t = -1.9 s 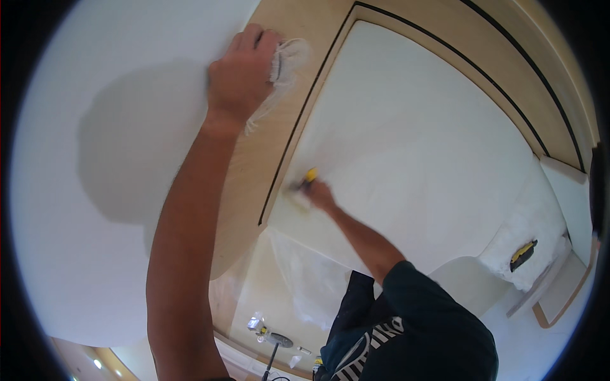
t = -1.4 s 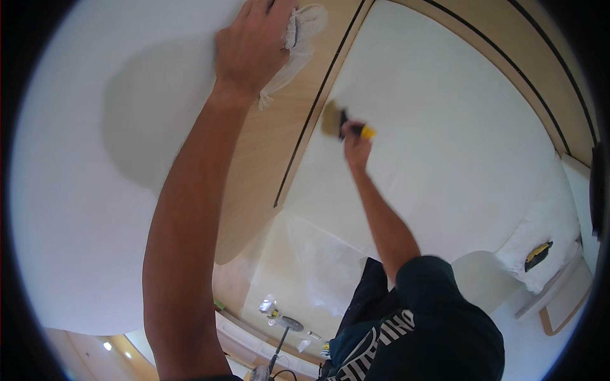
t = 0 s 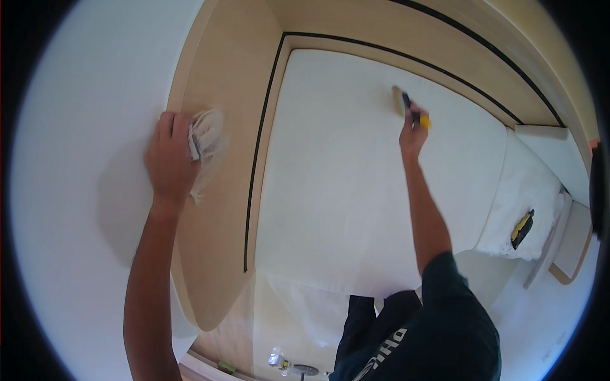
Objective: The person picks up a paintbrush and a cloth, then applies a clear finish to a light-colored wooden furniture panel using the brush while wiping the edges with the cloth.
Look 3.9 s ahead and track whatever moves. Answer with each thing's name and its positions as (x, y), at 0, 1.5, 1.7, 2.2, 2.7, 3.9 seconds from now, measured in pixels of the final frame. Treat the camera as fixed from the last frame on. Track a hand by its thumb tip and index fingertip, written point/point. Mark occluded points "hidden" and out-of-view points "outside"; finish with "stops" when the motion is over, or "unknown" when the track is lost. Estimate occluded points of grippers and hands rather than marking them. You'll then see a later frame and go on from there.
wide paintbrush with black and yellow handle: (407, 104) (343, 52) (315, 71) (292, 87) (294, 115) (309, 49)
white cloth rag: (207, 146) (212, 134) (208, 142) (210, 142) (211, 137) (215, 131)
left hand: (191, 140)/(190, 121) (202, 134)/(195, 121) (198, 142)/(192, 129) (194, 149)/(192, 133) (196, 146)/(192, 126) (195, 141)/(193, 127)
right hand: (411, 113)/(412, 110) (342, 53)/(348, 50) (320, 63)/(322, 55) (298, 85)/(298, 80) (295, 100)/(299, 98) (311, 66)/(303, 59)

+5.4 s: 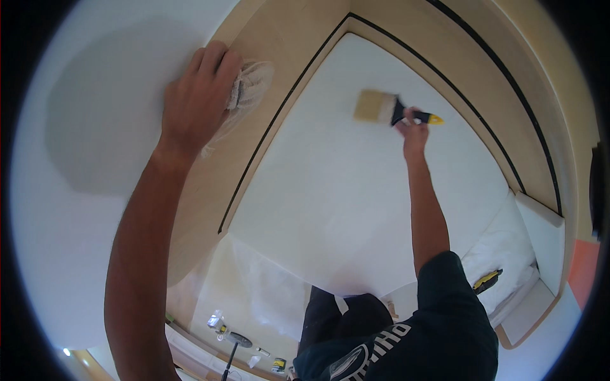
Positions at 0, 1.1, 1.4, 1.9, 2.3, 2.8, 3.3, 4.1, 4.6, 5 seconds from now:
wide paintbrush with black and yellow handle: (395, 110) (347, 104) (352, 97) (281, 258) (349, 213) (385, 118) (291, 174) (334, 207) (307, 210) (309, 194)
white cloth rag: (247, 91) (255, 80) (259, 81) (268, 81) (243, 117) (243, 110) (243, 107) (258, 114) (247, 115) (252, 102)
left hand: (220, 85)/(229, 68) (225, 78)/(237, 59) (235, 75)/(239, 54) (251, 55)/(255, 41) (245, 55)/(251, 38) (235, 64)/(245, 48) (221, 79)/(234, 54) (250, 65)/(267, 45) (233, 83)/(251, 62) (232, 74)/(254, 55)
right hand: (405, 110)/(409, 109) (334, 80)/(344, 78) (335, 79)/(343, 77) (257, 232)/(260, 229) (364, 180)/(360, 182) (386, 112)/(388, 107) (292, 174)/(293, 174) (338, 205)/(336, 202) (310, 202)/(315, 197) (312, 184)/(325, 173)

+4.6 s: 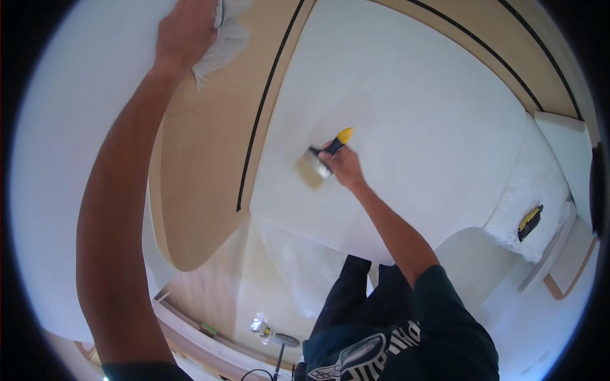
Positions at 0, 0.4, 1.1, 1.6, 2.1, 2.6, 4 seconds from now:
wide paintbrush with black and yellow handle: (322, 159) (323, 147) (334, 73) (304, 160) (325, 209) (297, 233) (350, 242)
white cloth rag: (226, 40) (230, 33) (228, 24) (236, 29) (236, 20) (229, 32) (214, 46)
left hand: (208, 17)/outside (208, 16)/outside (205, 13)/outside (213, 16)/outside outside (214, 1)/outside (214, 16)/outside
right hand: (324, 150)/(328, 144) (324, 134)/(335, 123) (324, 84)/(338, 80) (300, 161)/(310, 151) (324, 208)/(331, 204) (297, 234)/(301, 231) (348, 245)/(350, 239)

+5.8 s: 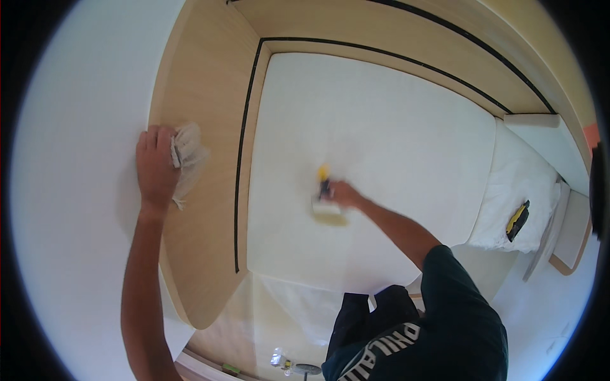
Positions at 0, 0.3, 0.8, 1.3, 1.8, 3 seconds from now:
wide paintbrush with black and yellow handle: (326, 196) (397, 70) (370, 75) (347, 104) (349, 102) (357, 107)
white cloth rag: (188, 155) (196, 146) (200, 141) (196, 144) (198, 147) (200, 139)
left hand: (171, 153)/(172, 137) (177, 140)/(179, 122) (181, 141)/(184, 122) (177, 144)/(178, 128) (180, 143)/(179, 126) (182, 143)/(180, 122)
right hand: (322, 196)/(326, 188) (397, 68)/(402, 69) (364, 70)/(371, 74) (333, 92)/(341, 90) (338, 86)/(344, 87) (341, 91)/(349, 92)

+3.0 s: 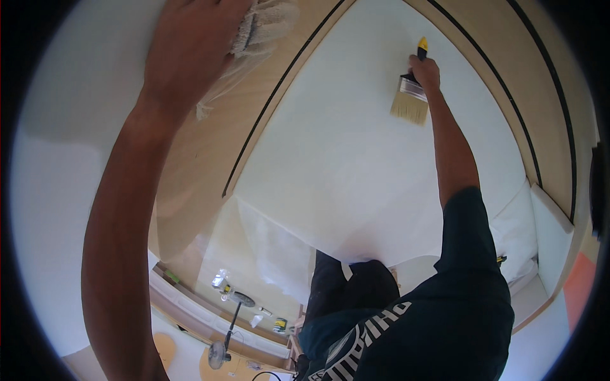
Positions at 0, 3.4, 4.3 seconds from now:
wide paintbrush with black and yellow handle: (415, 84) (320, 215) (322, 271)
white cloth rag: (262, 36) (260, 26) (290, 241)
left hand: (226, 32)/outside outside (301, 245)/(289, 224)
right hand: (408, 61)/(413, 66) (326, 227)/(326, 224) (336, 267)/(338, 265)

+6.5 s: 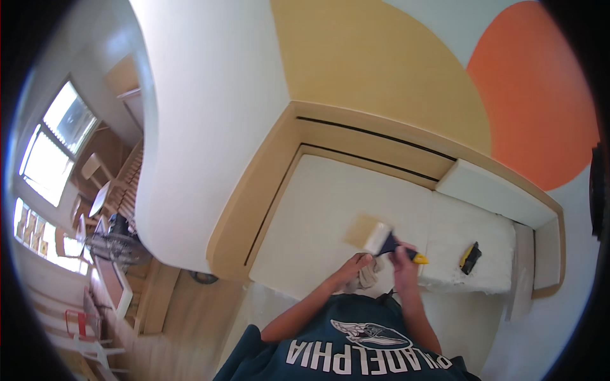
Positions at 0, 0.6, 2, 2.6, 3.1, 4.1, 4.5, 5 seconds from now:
wide paintbrush with black and yellow handle: (384, 241) (384, 246) (280, 169) (278, 169) (277, 171) (274, 174) (273, 173) (262, 178)
white cloth rag: (366, 273) (402, 246) (356, 123) (334, 120) (300, 115) (389, 124) (353, 115) (399, 127)
left hand: (369, 255)/(373, 256) (384, 240)/(396, 241) (272, 162)/(273, 160) (271, 163)/(272, 160) (270, 165)/(269, 163) (265, 167)/(266, 164) (266, 167)/(266, 164) (255, 169)/(255, 167)
right hand: (403, 251)/(405, 245) (398, 260)/(403, 248) (363, 123)/(356, 120) (343, 118)/(335, 115) (311, 117)/(302, 111) (394, 135)/(388, 126) (354, 125)/(349, 116) (402, 138)/(398, 128)

